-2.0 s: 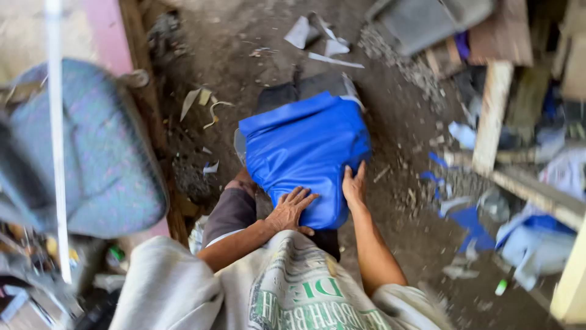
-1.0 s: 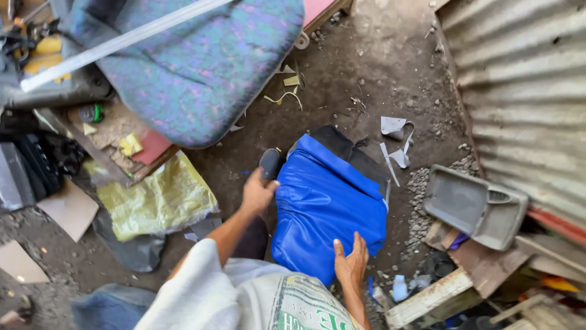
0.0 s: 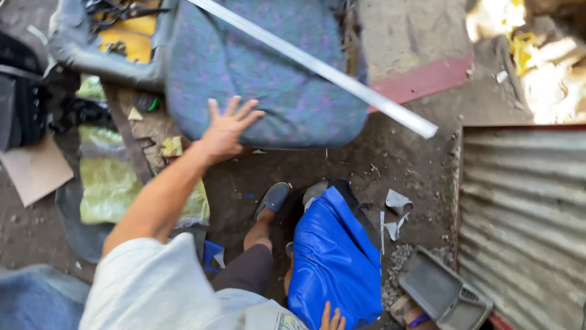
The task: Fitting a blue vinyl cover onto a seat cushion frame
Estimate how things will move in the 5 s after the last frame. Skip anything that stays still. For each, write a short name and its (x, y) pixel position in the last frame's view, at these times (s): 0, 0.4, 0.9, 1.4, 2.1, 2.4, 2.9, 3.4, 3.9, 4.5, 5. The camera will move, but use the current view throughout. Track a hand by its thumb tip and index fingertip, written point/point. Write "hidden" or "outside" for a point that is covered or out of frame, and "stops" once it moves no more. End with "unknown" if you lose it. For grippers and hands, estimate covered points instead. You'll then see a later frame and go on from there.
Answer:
seat cushion with blue vinyl cover: (336, 257) (339, 267) (347, 262) (348, 273) (404, 306) (425, 315) (446, 314) outside outside (442, 236) (419, 219)
patterned blue-purple seat cushion: (266, 73) (238, 63) (225, 61) stops
left hand: (235, 149)/(261, 112) (182, 103)/(207, 87) (320, 263)/(302, 251) (340, 279)/(329, 269) outside/(387, 295) outside/(409, 295) outside/(420, 306) (409, 303)/(407, 289) (418, 277)/(422, 265) (432, 222)/(411, 209) (419, 227)/(393, 206)
right hand: (306, 310)/(333, 293) (301, 307)/(330, 294) (329, 317)/(348, 302) (364, 311)/(373, 312) outside outside outside outside outside (441, 271)/(459, 257) (399, 249)/(421, 234)

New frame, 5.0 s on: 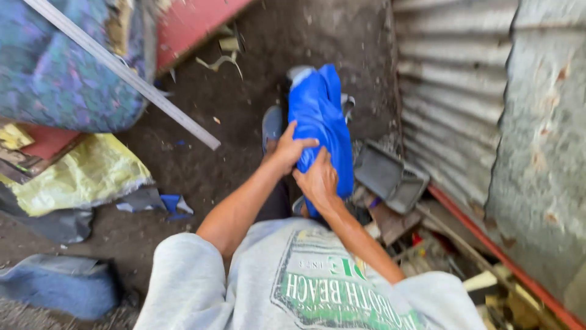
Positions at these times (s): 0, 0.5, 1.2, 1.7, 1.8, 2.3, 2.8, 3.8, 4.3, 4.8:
seat cushion with blue vinyl cover: (320, 133) (313, 128) (318, 125) (327, 141) (326, 141) (328, 136) (330, 137) stops
left hand: (321, 142)/(299, 123) (316, 144)/(295, 123) (319, 131)/(298, 112) (295, 97)/(290, 93) (301, 96)/(296, 92) (293, 94)/(295, 96) (290, 93)/(294, 96) (296, 88)/(298, 89) stops
right hand: (298, 173)/(322, 150) (292, 172)/(321, 150) (308, 158)/(329, 148) (312, 67)/(313, 67) (313, 69)/(316, 70) (309, 71)/(321, 75) (306, 70)/(318, 74) (306, 73)/(309, 73) (303, 68)/(312, 75) (302, 64)/(312, 74)

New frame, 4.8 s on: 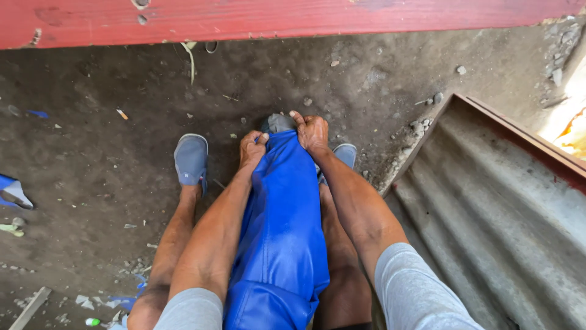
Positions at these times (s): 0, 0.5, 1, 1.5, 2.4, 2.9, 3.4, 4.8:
seat cushion with blue vinyl cover: (282, 229) (277, 270) (282, 270) (281, 261) outside outside (304, 306) (201, 294)
left hand: (265, 136)/(264, 138) (273, 245)/(259, 212) (301, 180)/(288, 178) (306, 183)/(295, 184) outside outside outside/(297, 329) outside/(86, 299)
right hand: (291, 113)/(297, 133) (322, 184)/(329, 181) (296, 193)/(311, 191) (310, 178)/(302, 186) outside/(374, 328) outside/(328, 304) outside/(365, 287) outside

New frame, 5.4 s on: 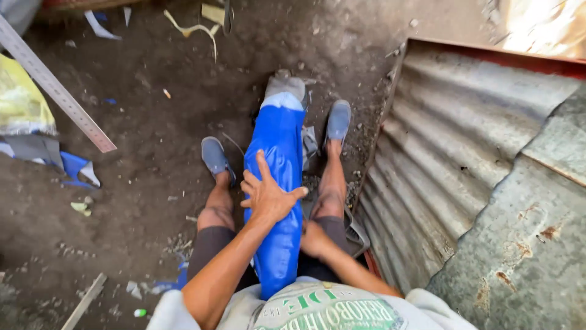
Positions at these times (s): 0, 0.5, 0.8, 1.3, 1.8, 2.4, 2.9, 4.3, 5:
seat cushion with blue vinyl cover: (277, 183) (289, 173) (290, 172) (293, 170) (291, 171) (290, 172) (294, 170) (291, 163) (286, 170)
left hand: (304, 193)/(256, 154) (268, 121)/(268, 115) (267, 125)/(267, 119) (270, 112)/(270, 111) (273, 107)/(274, 106) (269, 117)/(267, 115) (272, 110)/(272, 109) (273, 74)/(274, 80) (290, 95)/(290, 97)
right hand: (289, 231)/(289, 222) (302, 115)/(305, 109) (304, 114)/(306, 110) (305, 111)/(310, 114) (307, 103)/(311, 105) (301, 94)/(310, 109) (302, 83)/(311, 99) (309, 79)/(310, 79) (307, 105)/(306, 107)

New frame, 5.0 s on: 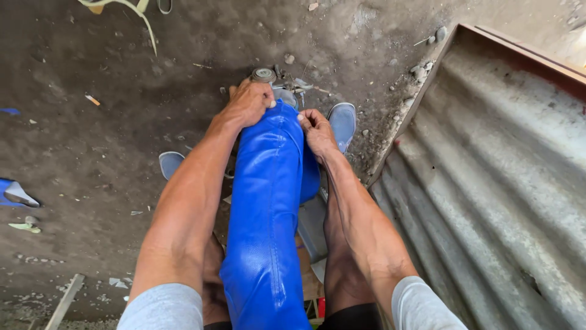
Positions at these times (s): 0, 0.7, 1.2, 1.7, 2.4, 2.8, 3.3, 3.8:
seat cushion with blue vinyl cover: (268, 211) (259, 210) (274, 226) (273, 261) (272, 309) outside (284, 323) outside
left hand: (273, 101)/(273, 102) (271, 98)/(275, 102) (264, 142)/(235, 121) (271, 243)/(243, 212) (278, 226)/(250, 195) (234, 308)/(232, 260) (283, 326)/(265, 271) outside
right hand: (297, 114)/(296, 115) (302, 95)/(292, 112) (316, 136)/(318, 141) (276, 213)/(280, 214) outside outside outside outside

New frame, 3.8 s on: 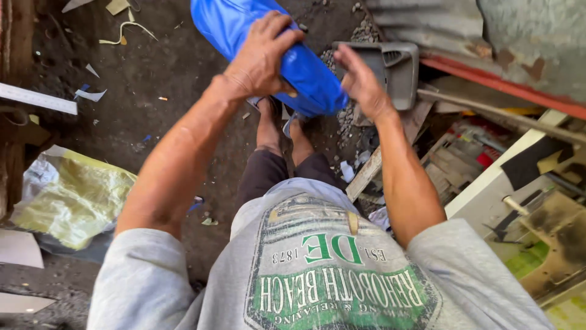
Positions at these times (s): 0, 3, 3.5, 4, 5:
seat cushion with blue vinyl cover: (270, 50) (203, 92) (206, 92) (207, 96) (226, 91)
right hand: (343, 74)/(342, 46) (293, 63)/(299, 64) (312, 79)/(311, 78) (290, 96)/(293, 93) (300, 88)/(296, 85)

